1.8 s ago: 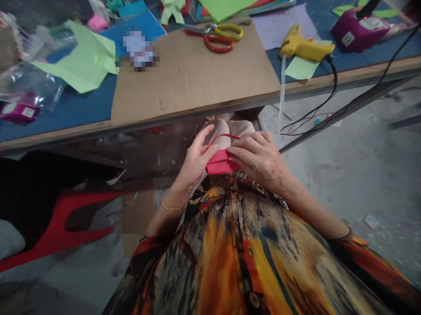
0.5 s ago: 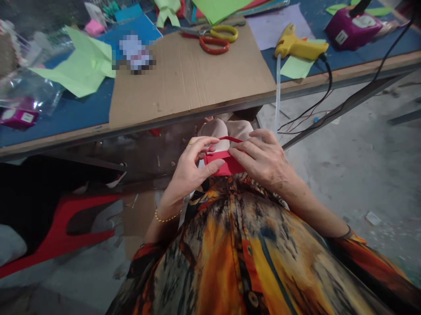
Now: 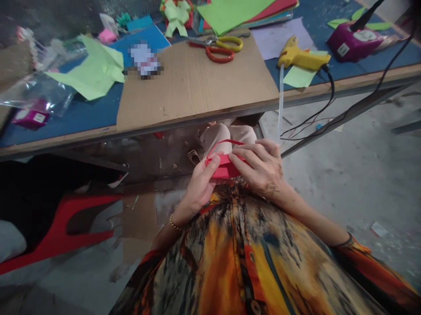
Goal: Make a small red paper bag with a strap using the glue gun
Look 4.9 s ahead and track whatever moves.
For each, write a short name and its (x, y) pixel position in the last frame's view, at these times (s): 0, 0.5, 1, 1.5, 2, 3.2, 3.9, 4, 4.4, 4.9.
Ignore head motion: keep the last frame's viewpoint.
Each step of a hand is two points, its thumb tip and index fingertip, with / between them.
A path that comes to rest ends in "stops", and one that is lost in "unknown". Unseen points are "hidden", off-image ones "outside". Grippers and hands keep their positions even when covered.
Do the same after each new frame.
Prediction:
red paper bag with strap: (225, 166) (229, 169) (229, 165) (232, 164) (229, 164) (192, 128) (182, 122) (183, 129) (194, 125) (180, 94)
left hand: (298, 147)/(302, 147) (302, 152)/(300, 150) (301, 150)/(300, 149) (304, 151)/(302, 147) (302, 149)/(301, 147) (244, 114)/(265, 106) (242, 67)/(261, 60) (251, 57)/(285, 67) (265, 65)/(288, 80) (270, 49)/(287, 54)
right hand: (314, 154)/(308, 153) (310, 164)/(309, 153) (311, 158)/(310, 156) (311, 158)/(310, 159) (310, 160)/(307, 153) (318, 102)/(319, 118) (326, 78)/(324, 101) (320, 86)/(318, 106) (344, 72)/(338, 77) (295, 87)/(297, 98)

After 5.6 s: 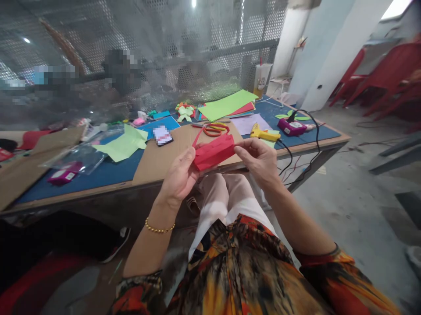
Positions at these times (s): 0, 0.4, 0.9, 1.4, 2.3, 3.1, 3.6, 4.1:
red paper bag with strap: (214, 152) (216, 159) (218, 162) (218, 158) (214, 159) (209, 155) (210, 150) (210, 155)
left hand: (274, 137)/(281, 139) (273, 135)/(284, 141) (274, 135)/(286, 141) (272, 153)/(266, 155) (272, 155)/(271, 163) (265, 156)/(262, 155) (265, 157)/(263, 156) (265, 161)/(267, 155)
right hand: (309, 138)/(315, 143) (308, 148)/(316, 150) (312, 150)/(318, 155) (314, 145)/(322, 151) (314, 149)/(319, 156) (304, 151)/(307, 154) (307, 153)/(307, 145) (309, 153)/(305, 144)

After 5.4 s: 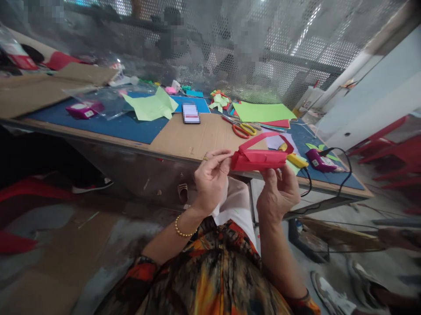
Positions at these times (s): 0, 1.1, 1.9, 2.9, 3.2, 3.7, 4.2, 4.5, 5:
red paper bag with strap: (259, 159) (249, 145) (258, 130) (261, 131) (258, 132) (269, 126) (261, 137) (256, 149) (251, 158)
left hand: (309, 152)/(314, 149) (313, 154)/(329, 141) (328, 158)/(342, 145) (325, 155)/(335, 153) (333, 159)/(336, 155) (351, 177)/(338, 142) (335, 158)/(334, 147) (315, 152)/(326, 168) (318, 154)/(325, 178)
right hand: (348, 162)/(359, 154) (350, 160)/(351, 151) (336, 162)/(344, 150) (348, 166)/(342, 164) (345, 166)/(345, 166) (337, 172)/(337, 166) (355, 173)/(351, 167) (360, 173)/(357, 165) (341, 180)/(329, 173)

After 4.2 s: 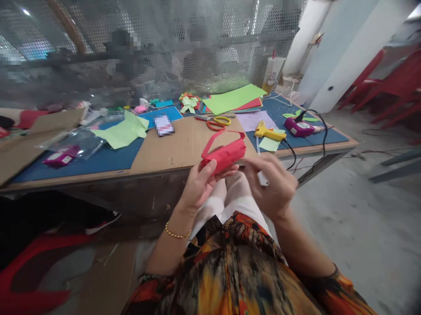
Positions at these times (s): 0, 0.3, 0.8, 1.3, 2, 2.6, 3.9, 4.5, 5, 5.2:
red paper bag with strap: (225, 156) (226, 168) (227, 177) (226, 182) (236, 189) (236, 179) (242, 176) (243, 174) (239, 172) (239, 172)
left hand: (298, 151)/(304, 139) (281, 152)/(304, 161) (285, 152)/(307, 170) (283, 153)/(303, 171) (310, 179)/(303, 171) (307, 169)/(302, 159) (300, 163)/(302, 165) (308, 164)/(307, 162) (304, 161)/(303, 165) (302, 159)/(304, 165)
right hand: (325, 158)/(318, 154) (333, 155)/(325, 150) (320, 168)/(307, 165) (322, 170)/(309, 166) (321, 177)/(304, 160) (318, 170)/(309, 147) (315, 173)/(315, 148) (312, 171)/(317, 145) (315, 172)/(317, 147) (315, 175)/(316, 146)

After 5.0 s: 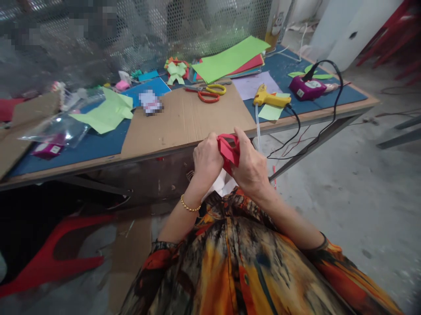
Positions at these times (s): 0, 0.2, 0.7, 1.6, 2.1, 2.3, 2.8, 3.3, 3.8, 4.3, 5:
red paper bag with strap: (228, 153) (228, 153) (226, 156) (229, 157) (231, 156) (231, 157) (234, 158) (236, 158) (241, 168) (238, 171) (235, 168)
left hand: (298, 136)/(298, 141) (297, 134)/(298, 141) (297, 135)/(300, 142) (299, 135)/(301, 140) (298, 135)/(299, 138) (300, 135)/(301, 127) (299, 134)/(304, 137) (300, 148)/(296, 129) (314, 167)/(309, 146) (309, 168)/(303, 144) (305, 158)/(298, 144)
right hand: (311, 147)/(311, 118) (310, 149)/(310, 117) (312, 152)/(309, 121) (310, 151)/(310, 118) (310, 150)/(312, 118) (313, 149)/(314, 117) (311, 150)/(313, 118) (321, 148)/(317, 118) (316, 152)/(305, 128) (311, 163)/(305, 121) (314, 141)/(309, 123)

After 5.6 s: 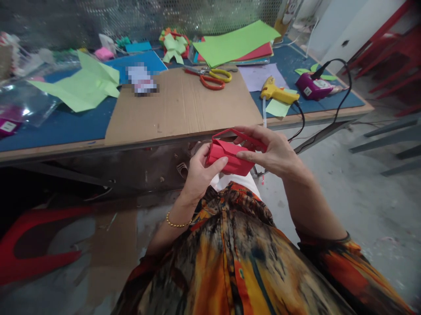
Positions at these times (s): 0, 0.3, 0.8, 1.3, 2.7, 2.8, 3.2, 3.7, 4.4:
red paper bag with strap: (230, 158) (231, 158) (233, 159) (233, 158) (218, 144) (217, 146) (189, 131) (179, 126) (178, 97)
left hand: (310, 151)/(302, 140) (311, 152)/(303, 140) (314, 154)/(306, 142) (315, 160)/(307, 142) (291, 153)/(281, 142) (291, 153)/(281, 142) (279, 138)/(266, 123) (273, 134)/(260, 121) (275, 116)/(263, 105)
right hand: (311, 148)/(309, 122) (311, 149)/(309, 128) (313, 152)/(308, 128) (314, 153)/(309, 136) (334, 126)/(328, 126) (321, 137)/(318, 139) (297, 111)/(306, 127) (294, 121)/(298, 126) (306, 93)/(308, 118)

